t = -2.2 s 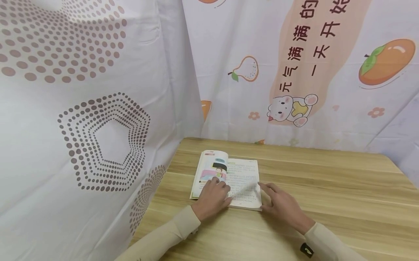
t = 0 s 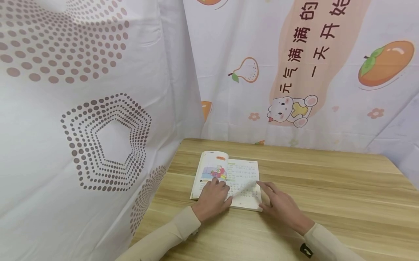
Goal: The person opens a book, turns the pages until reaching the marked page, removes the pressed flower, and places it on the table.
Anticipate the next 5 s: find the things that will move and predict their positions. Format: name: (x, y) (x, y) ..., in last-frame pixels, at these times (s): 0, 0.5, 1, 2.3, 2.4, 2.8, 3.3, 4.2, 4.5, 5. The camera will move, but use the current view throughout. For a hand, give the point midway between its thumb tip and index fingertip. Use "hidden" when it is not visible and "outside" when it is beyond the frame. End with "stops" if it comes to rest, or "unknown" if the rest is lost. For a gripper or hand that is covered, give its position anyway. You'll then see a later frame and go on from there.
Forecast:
left hand: (226, 197) (223, 179) (220, 192) (228, 192) (227, 187) (223, 184) (221, 195) (231, 204) (229, 194) (223, 181)
right hand: (258, 196) (257, 205) (259, 209) (257, 196) (257, 197) (258, 208) (259, 207) (258, 204) (257, 196) (257, 206)

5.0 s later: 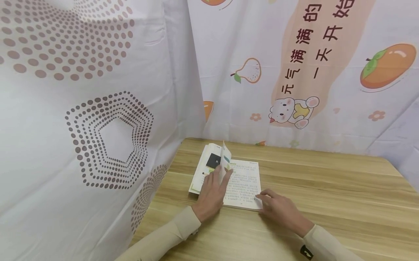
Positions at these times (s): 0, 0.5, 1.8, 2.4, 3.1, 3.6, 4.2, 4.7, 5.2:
left hand: (224, 181) (221, 192) (229, 197) (226, 180) (222, 192) (228, 202) (228, 199) (227, 180) (222, 189)
right hand: (258, 206) (259, 208) (259, 197) (257, 204) (260, 209) (260, 207) (258, 198) (258, 202) (259, 209)

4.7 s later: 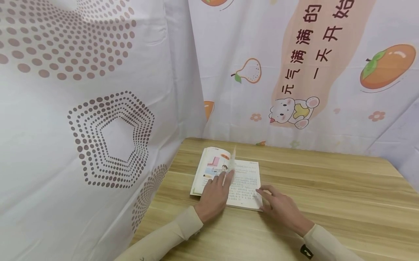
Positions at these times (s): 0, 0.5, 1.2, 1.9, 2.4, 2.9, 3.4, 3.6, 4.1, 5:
left hand: (227, 180) (222, 189) (228, 200) (229, 197) (227, 177) (220, 190) (223, 195) (223, 195) (232, 203) (225, 178)

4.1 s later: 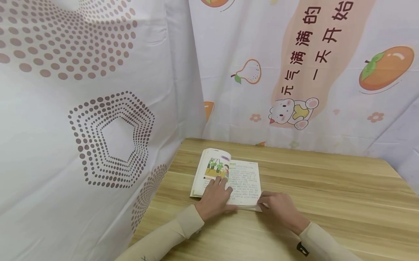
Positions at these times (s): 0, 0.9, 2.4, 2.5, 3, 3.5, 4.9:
left hand: (231, 203) (225, 178) (231, 204) (231, 204) (228, 199) (225, 181) (231, 206)
right hand: (260, 207) (257, 201) (259, 206) (259, 206) (259, 198) (257, 204) (259, 207)

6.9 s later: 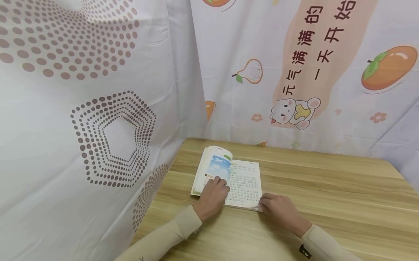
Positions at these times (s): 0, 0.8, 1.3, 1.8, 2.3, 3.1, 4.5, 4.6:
left hand: (223, 193) (232, 205) (230, 193) (225, 180) (221, 194) (231, 203) (223, 186) (222, 189)
right hand: (260, 207) (261, 206) (262, 197) (261, 208) stops

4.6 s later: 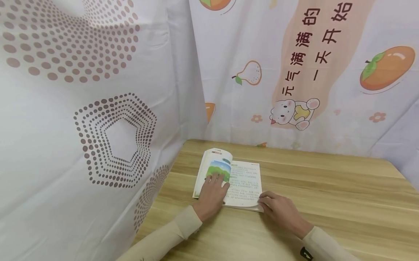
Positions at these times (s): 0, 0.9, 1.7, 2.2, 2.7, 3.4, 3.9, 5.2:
left hand: (223, 190) (225, 199) (230, 204) (228, 181) (223, 189) (225, 195) (227, 197) (226, 182)

